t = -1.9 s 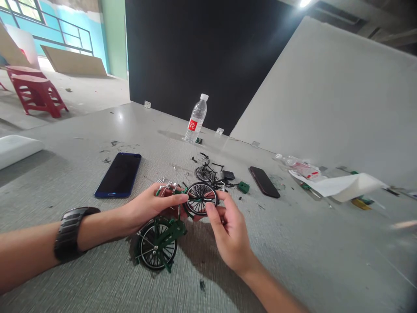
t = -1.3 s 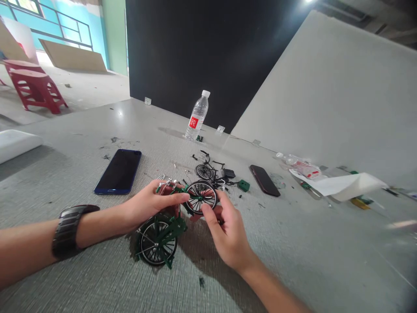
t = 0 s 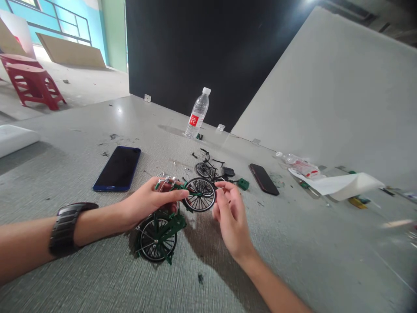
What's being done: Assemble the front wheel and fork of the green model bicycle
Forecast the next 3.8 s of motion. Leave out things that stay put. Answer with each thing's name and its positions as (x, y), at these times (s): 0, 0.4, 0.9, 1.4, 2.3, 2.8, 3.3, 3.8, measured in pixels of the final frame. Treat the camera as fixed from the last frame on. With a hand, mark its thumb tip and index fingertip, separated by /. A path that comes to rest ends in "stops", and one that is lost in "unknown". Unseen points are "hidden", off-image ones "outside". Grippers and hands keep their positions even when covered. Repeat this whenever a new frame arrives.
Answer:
left hand: (191, 191)/(182, 199) (191, 193)/(181, 202) (192, 196)/(186, 203) (193, 198)/(186, 206) (192, 201)/(179, 211) (194, 201)/(176, 213) (192, 200)/(179, 215) (192, 200)/(180, 217)
right hand: (218, 189)/(216, 186) (218, 190)/(210, 187) (208, 195)/(202, 193) (200, 204)/(191, 200) (199, 205)/(192, 205) (198, 208)/(191, 213) (200, 207)/(201, 221) (199, 206)/(203, 221)

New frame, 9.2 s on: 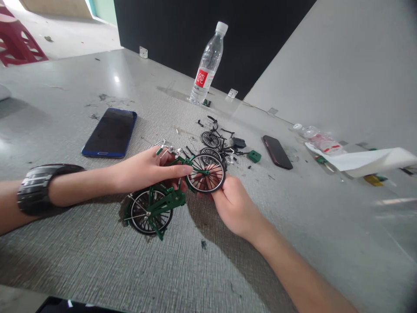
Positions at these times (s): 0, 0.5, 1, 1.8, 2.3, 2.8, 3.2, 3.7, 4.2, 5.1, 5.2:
green model bicycle: (164, 194) (163, 194) (163, 195) (165, 194) (165, 195) (167, 187) (180, 169) (177, 189) (178, 191) (167, 176) (168, 176)
spoked front wheel: (207, 173) (206, 172) (206, 173) (208, 172) (211, 173) (209, 161) (227, 180) (218, 192) (219, 193) (197, 145) (197, 145)
left hand: (196, 170)/(185, 190) (196, 170)/(186, 190) (195, 170)/(186, 190) (196, 173)/(184, 190) (197, 177)/(186, 189) (195, 160)/(181, 172) (187, 180)/(204, 174) (176, 183)/(216, 183) (174, 181)/(207, 183) (188, 149)/(174, 160) (188, 148)/(177, 158)
right hand: (207, 182)/(204, 193) (204, 180)/(204, 193) (204, 180)/(205, 193) (205, 174)/(200, 172) (205, 175)/(204, 173) (214, 172)/(208, 166) (217, 184)/(221, 177) (218, 185)/(214, 179) (221, 184)/(217, 184) (241, 152)/(239, 155) (241, 155)/(237, 157)

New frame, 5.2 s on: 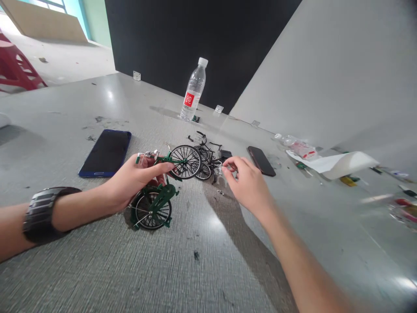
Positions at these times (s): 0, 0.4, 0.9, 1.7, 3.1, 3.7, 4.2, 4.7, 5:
right hand: (226, 167)/(223, 169) (225, 172)/(221, 172) (227, 168)/(222, 166) (238, 169)/(234, 170) (238, 171)/(232, 169) (225, 164)/(224, 159) (217, 169)/(217, 170) (205, 174)/(205, 165) (207, 171)/(207, 165)

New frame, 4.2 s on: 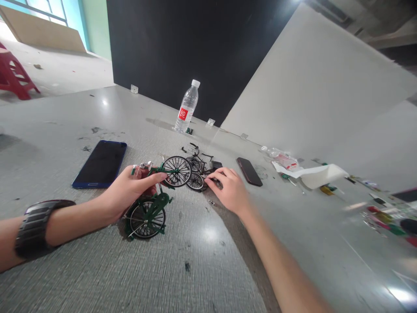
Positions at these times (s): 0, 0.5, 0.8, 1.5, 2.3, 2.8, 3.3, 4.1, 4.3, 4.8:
right hand: (208, 179)/(208, 180) (197, 185)/(197, 176) (199, 181)/(199, 176) (194, 183)/(194, 171) (223, 173)/(219, 174) (219, 178)/(215, 177) (214, 180)/(210, 179) (211, 166)/(208, 166) (209, 154)/(205, 154) (191, 149)/(193, 145)

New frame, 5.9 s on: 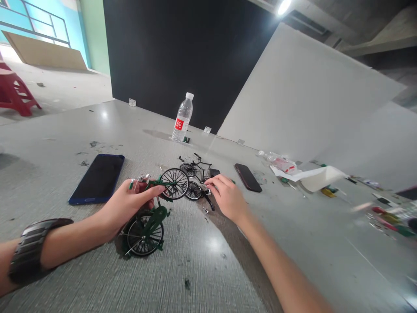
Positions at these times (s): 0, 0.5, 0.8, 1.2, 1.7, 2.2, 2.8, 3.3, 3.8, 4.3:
right hand: (209, 184)/(204, 186) (207, 187)/(200, 188) (204, 189)/(196, 190) (196, 177)/(190, 177) (205, 180)/(192, 175) (207, 181)/(197, 174) (203, 182)/(188, 178) (194, 182)/(188, 181) (193, 181)/(189, 184) (193, 181)/(190, 186)

